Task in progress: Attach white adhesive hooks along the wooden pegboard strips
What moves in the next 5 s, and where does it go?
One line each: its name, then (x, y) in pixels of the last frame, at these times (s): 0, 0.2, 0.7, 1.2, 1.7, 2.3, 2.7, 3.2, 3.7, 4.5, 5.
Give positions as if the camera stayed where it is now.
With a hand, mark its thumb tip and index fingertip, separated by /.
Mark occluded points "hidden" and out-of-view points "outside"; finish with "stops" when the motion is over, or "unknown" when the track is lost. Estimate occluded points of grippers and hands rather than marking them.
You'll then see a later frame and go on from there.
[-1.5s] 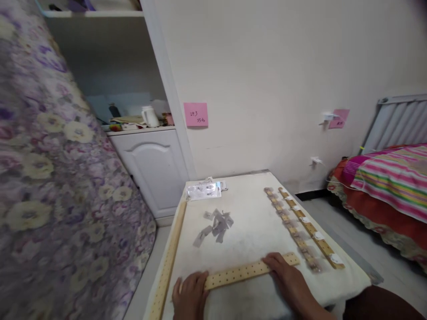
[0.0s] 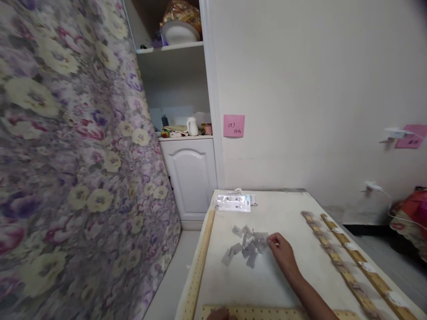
clear adhesive hook: (262, 239) (267, 260) outside outside outside outside outside outside outside stops
right hand: (269, 241)/(270, 244) (274, 264)/(275, 268) outside outside outside outside outside (222, 309)/(213, 305) (214, 309)/(206, 304) stops

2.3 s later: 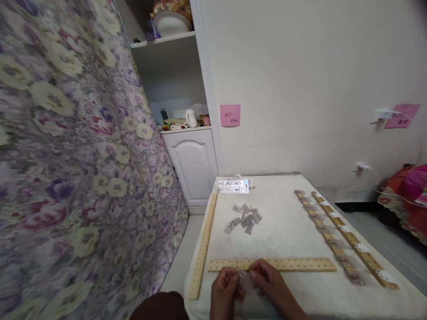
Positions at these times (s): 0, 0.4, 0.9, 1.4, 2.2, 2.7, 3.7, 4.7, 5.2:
clear adhesive hook: (245, 281) (239, 276) (218, 267) (212, 269) (212, 269) (212, 270) (213, 269) (215, 265) (215, 265)
left hand: (240, 273)/(238, 278) (235, 277)/(232, 284) (218, 277)/(217, 283) (216, 278)/(213, 282) (216, 277)/(214, 280) (217, 275)/(215, 280) (219, 276)/(218, 279) unknown
right hand: (251, 275)/(251, 275) (246, 273)/(243, 268) (223, 260)/(216, 258) (217, 261)/(212, 258) (217, 263)/(212, 259) (217, 262)/(212, 258) (216, 271)/(213, 256) (256, 233)/(251, 231) (253, 229)/(249, 230)

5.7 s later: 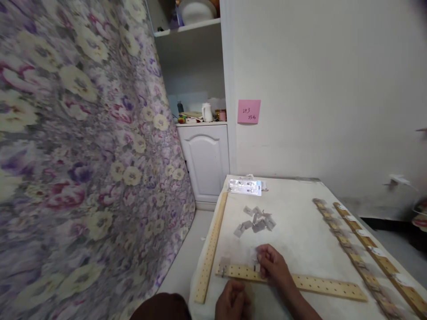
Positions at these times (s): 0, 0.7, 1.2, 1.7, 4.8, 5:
clear adhesive hook: (256, 260) (240, 276) (239, 273) stops
clear adhesive hook: (259, 227) (259, 227) (259, 227) (259, 227) (258, 228) (261, 253)
right hand: (258, 253)/(259, 254) (247, 272)/(242, 266) (247, 266)/(241, 262) (247, 265)/(242, 263) (262, 231)/(259, 232) (264, 247)/(261, 250)

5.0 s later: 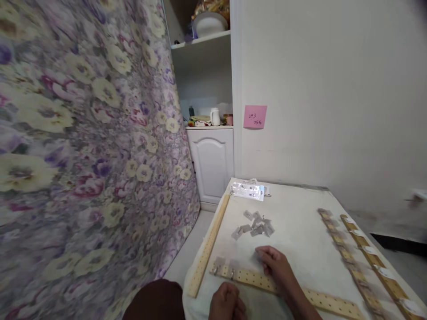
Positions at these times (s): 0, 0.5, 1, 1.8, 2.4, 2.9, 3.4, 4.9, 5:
clear adhesive hook: (255, 256) (256, 287) (258, 295) (256, 298) (252, 278) (250, 274) stops
left hand: (240, 284)/(238, 296) (253, 291)/(254, 297) (252, 295)/(250, 303) (253, 289)/(255, 307) (252, 284)/(252, 298) (248, 280)/(250, 291) (249, 277)/(250, 289) (252, 281)/(252, 289) (253, 285)/(254, 291)
right hand: (258, 250)/(256, 253) (259, 282)/(259, 283) (271, 295)/(263, 288) (261, 292)/(265, 295) (256, 269)/(253, 269) (255, 270)/(253, 267) (255, 273)/(253, 266) stops

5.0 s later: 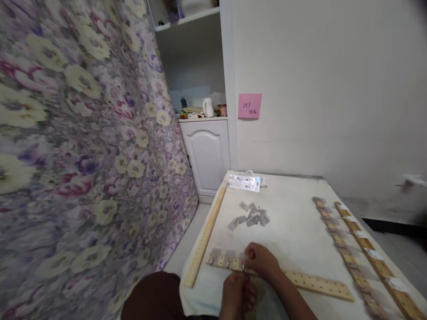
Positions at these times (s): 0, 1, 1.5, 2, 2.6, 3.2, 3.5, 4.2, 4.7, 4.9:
clear adhesive hook: (264, 220) (262, 220) (268, 221) (274, 245) (264, 283) (264, 288) (268, 300) (267, 285) (262, 268) (261, 266)
right hand: (248, 264)/(248, 256) (265, 227)/(265, 225) (276, 226)/(275, 228) (278, 253)/(280, 256) (270, 278)/(269, 281) (269, 280)/(268, 283) (268, 285)/(267, 286) (268, 276)/(270, 278) (267, 264)/(262, 260) (266, 264)/(262, 258)

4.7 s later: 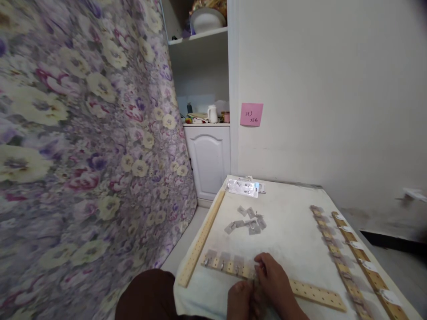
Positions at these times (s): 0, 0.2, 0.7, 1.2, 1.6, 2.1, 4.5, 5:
clear adhesive hook: (254, 229) (254, 229) (254, 229) (254, 229) (254, 229) (254, 229) (254, 232) (275, 247)
right hand: (260, 268)/(256, 264) (260, 268)/(256, 262) (260, 271)/(256, 261) (260, 271)/(256, 262) (260, 272)/(255, 262) (259, 271)/(254, 258) (262, 235)/(261, 239) (283, 252)/(282, 255)

